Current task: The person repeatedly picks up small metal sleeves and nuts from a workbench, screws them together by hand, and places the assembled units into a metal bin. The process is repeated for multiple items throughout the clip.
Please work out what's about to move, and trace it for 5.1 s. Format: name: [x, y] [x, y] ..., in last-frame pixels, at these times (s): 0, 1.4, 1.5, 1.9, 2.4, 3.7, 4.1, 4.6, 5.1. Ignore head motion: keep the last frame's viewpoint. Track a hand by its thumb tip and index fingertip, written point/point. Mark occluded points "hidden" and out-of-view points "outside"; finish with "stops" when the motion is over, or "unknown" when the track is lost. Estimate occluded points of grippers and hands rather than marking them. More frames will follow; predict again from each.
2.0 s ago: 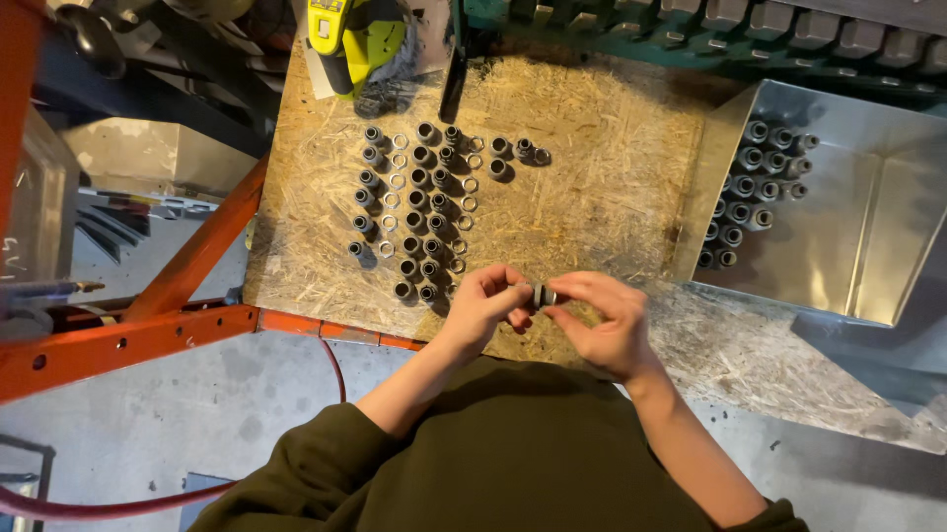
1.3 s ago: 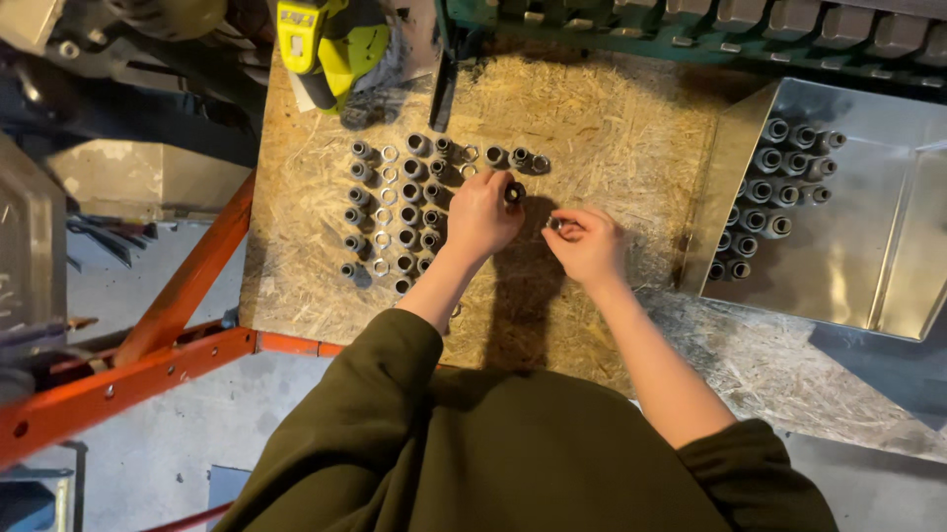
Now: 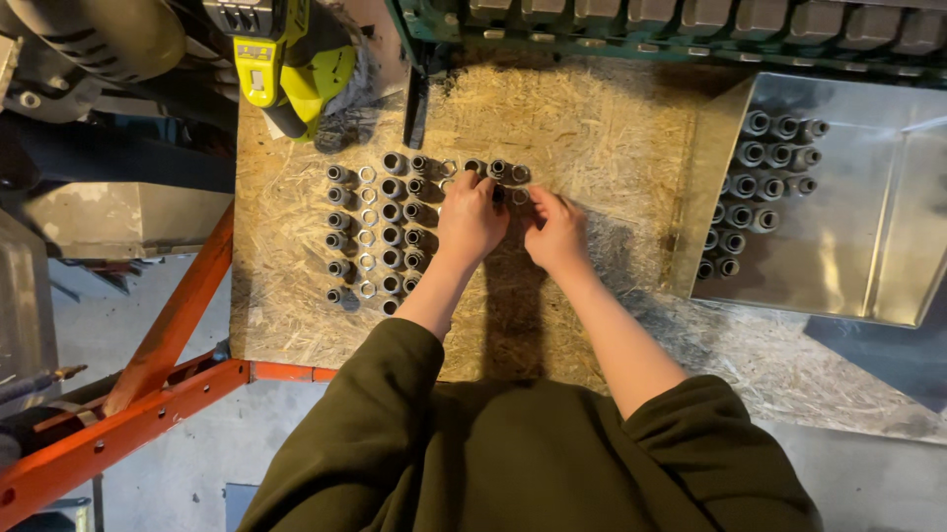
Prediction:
grey threaded connector body: [800, 186] [819, 197] [842, 212] [578, 343] [505, 385] [501, 415] [503, 414] [503, 411] [506, 406]
grey sleeve cap: hidden hidden hidden hidden [489, 390] [484, 420] [484, 418] stops
left hand: [500, 210]/[490, 190] [512, 328]/[519, 317] [510, 334]/[517, 323] [537, 359]/[535, 316] [508, 388]/[499, 355] [511, 382]/[490, 389] [510, 405]/[507, 363] [508, 404]/[509, 357] [514, 415]/[514, 338]
right hand: [527, 217]/[532, 189] [780, 195]/[810, 179] [796, 209]/[840, 193] [576, 338]/[588, 336] [519, 358]/[520, 341] [522, 379]/[524, 373] [524, 377]/[526, 373] [525, 378]/[524, 376] [527, 374]/[530, 370]

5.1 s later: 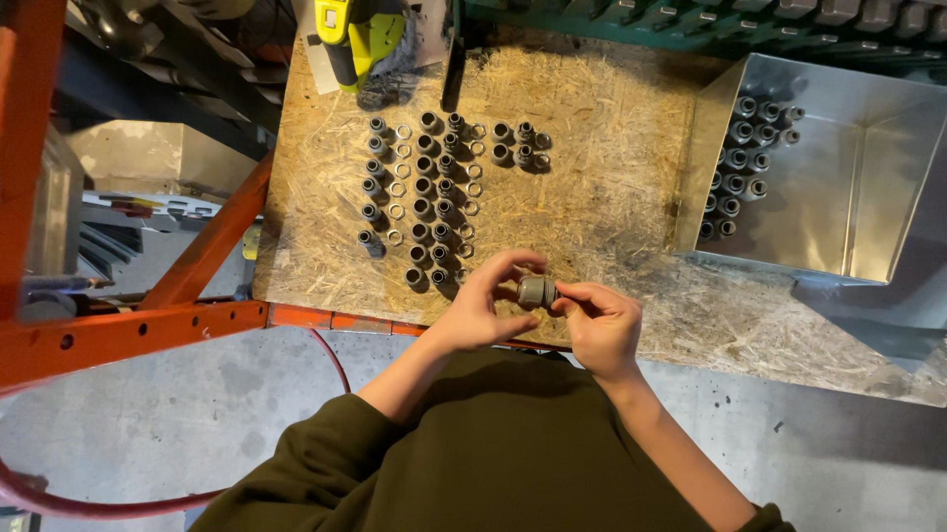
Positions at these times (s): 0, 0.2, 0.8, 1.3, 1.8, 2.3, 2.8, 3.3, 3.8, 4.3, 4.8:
grey threaded connector body: [546, 293] [552, 291] [582, 283] [597, 311] [585, 308] [552, 291] [541, 299] [534, 298] [533, 297] [535, 299] [541, 296]
grey sleeve cap: [531, 291] [538, 288] [499, 218] [501, 181] stops
thin metal lock nut: hidden hidden hidden hidden hidden [568, 293] [549, 299] [552, 299] [551, 299] [554, 300] [559, 298]
left hand: [543, 326]/[544, 258] [544, 307]/[543, 268] [509, 236]/[498, 218] [488, 195]/[485, 177] [514, 208]/[492, 176] [558, 305]/[555, 275] [540, 293]/[535, 293] [539, 304]/[530, 288] [537, 310]/[527, 292] [537, 308]/[528, 291] [543, 306]/[534, 289]
right hand: [554, 293]/[557, 288] [556, 290]/[560, 285] [591, 285]/[601, 279] [607, 315]/[618, 309] [594, 315]/[605, 308] [554, 300]/[560, 282] [550, 301]/[551, 300] [546, 311]/[549, 291] [549, 302]/[548, 289] [549, 311]/[550, 291] [550, 315]/[555, 283]

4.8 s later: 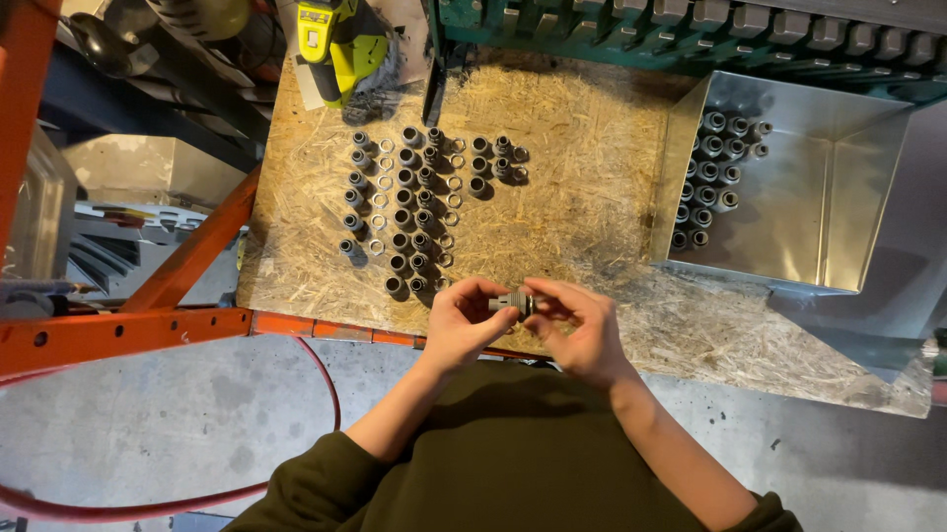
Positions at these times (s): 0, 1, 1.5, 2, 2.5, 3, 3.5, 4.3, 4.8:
grey threaded connector body: [512, 301] [512, 303] [511, 302] [510, 301] [511, 300] [510, 289] [490, 211] [496, 200] [496, 195]
thin metal lock nut: [530, 303] [530, 304] [529, 303] [529, 300] [529, 300] [545, 293] [537, 224] [519, 199] [516, 199]
left hand: [516, 312]/[508, 295] [516, 314]/[509, 296] [517, 312]/[509, 293] [514, 310]/[507, 292] [516, 310]/[508, 292] [514, 289]/[510, 283] [497, 222]/[493, 203] [503, 214]/[491, 196] [506, 227]/[492, 204]
right hand: [518, 319]/[523, 287] [522, 321]/[529, 288] [525, 312]/[526, 289] [515, 326]/[525, 287] [524, 311]/[529, 286] [536, 303]/[535, 288] [528, 236]/[545, 210] [517, 210]/[523, 196] [532, 218]/[535, 199]

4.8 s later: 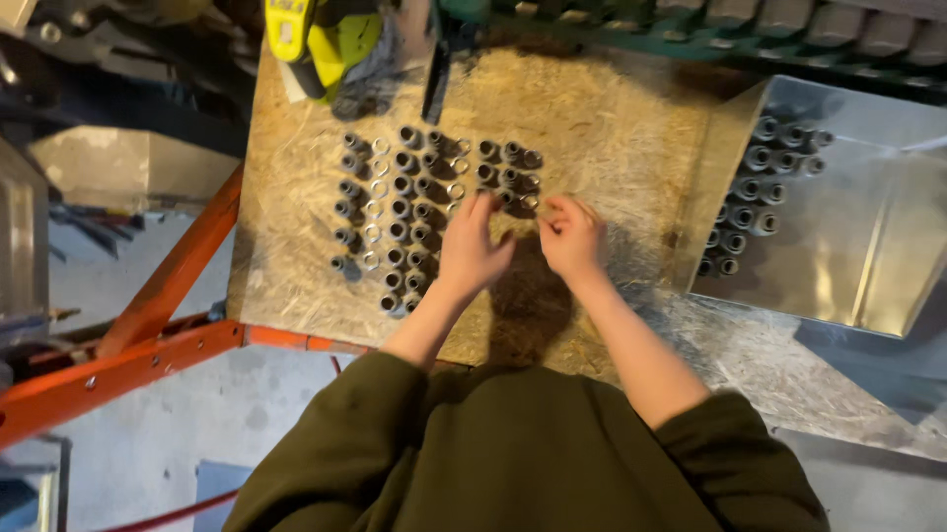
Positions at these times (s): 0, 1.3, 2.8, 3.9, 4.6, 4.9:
grey threaded connector body: [812, 166] [824, 182] [513, 371] [510, 383] [523, 381] [522, 380]
left hand: [514, 236]/[500, 211] [506, 349]/[510, 338] [511, 356]/[500, 351] [504, 360]/[502, 354] [518, 363]/[509, 362] [517, 363]/[506, 366]
right hand: [544, 219]/[549, 200] [795, 182]/[826, 165] [522, 360]/[522, 345] [513, 381]/[515, 360] [525, 374]/[528, 348] [522, 377]/[531, 332]

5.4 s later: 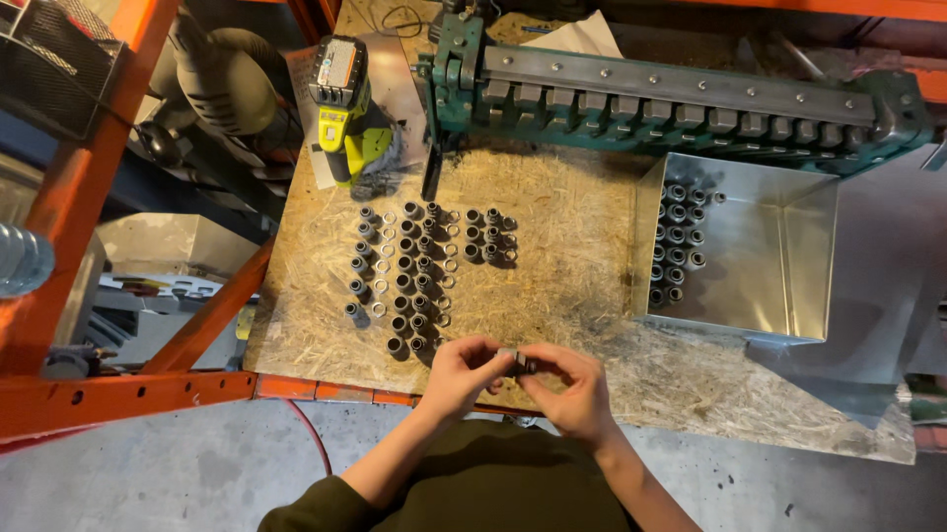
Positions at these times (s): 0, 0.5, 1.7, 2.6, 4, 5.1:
grey sleeve cap: [506, 361] [506, 361] [504, 355] [474, 275] [462, 271] [462, 271]
left hand: [513, 360]/[510, 361] [516, 372]/[508, 347] [507, 334]/[495, 379] [472, 287]/[469, 270] [509, 371]/[503, 348] [507, 378]/[502, 362]
right hand: [518, 373]/[520, 352] [517, 379]/[522, 351] [519, 375]/[524, 346] [541, 369]/[547, 348] [507, 362]/[511, 347] [510, 380]/[507, 359]

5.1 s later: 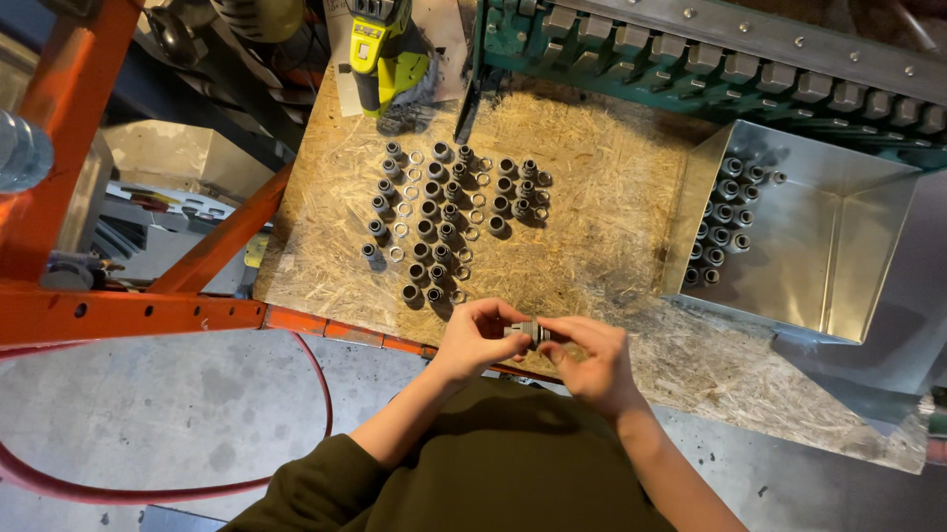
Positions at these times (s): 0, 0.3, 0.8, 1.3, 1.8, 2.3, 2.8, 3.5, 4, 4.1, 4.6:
grey threaded connector body: [528, 332] [527, 331] [528, 331] [528, 333] [528, 329] [530, 324] [530, 324] [531, 323] [529, 321] [529, 321] [516, 298]
thin metal lock nut: [545, 334] [542, 333] [544, 332] [544, 335] [544, 330] [548, 326] [548, 326] [548, 325] [546, 322] [548, 323] [566, 318]
left hand: [529, 342]/[525, 324] [531, 340]/[527, 326] [533, 337]/[527, 321] [533, 340]/[529, 326] [531, 336]/[527, 321] [533, 334]/[529, 319] [534, 330]/[530, 317] [533, 330]/[529, 315] [532, 328]/[528, 314] [531, 328]/[527, 314] [528, 308]/[519, 289]
right hand: [536, 345]/[536, 323] [538, 347]/[535, 335] [542, 339]/[538, 323] [542, 345]/[539, 333] [538, 340]/[540, 321] [540, 342]/[541, 317] [544, 333]/[548, 313] [544, 334]/[548, 313] [546, 336]/[542, 318] [538, 340]/[548, 305] [554, 329]/[558, 315]

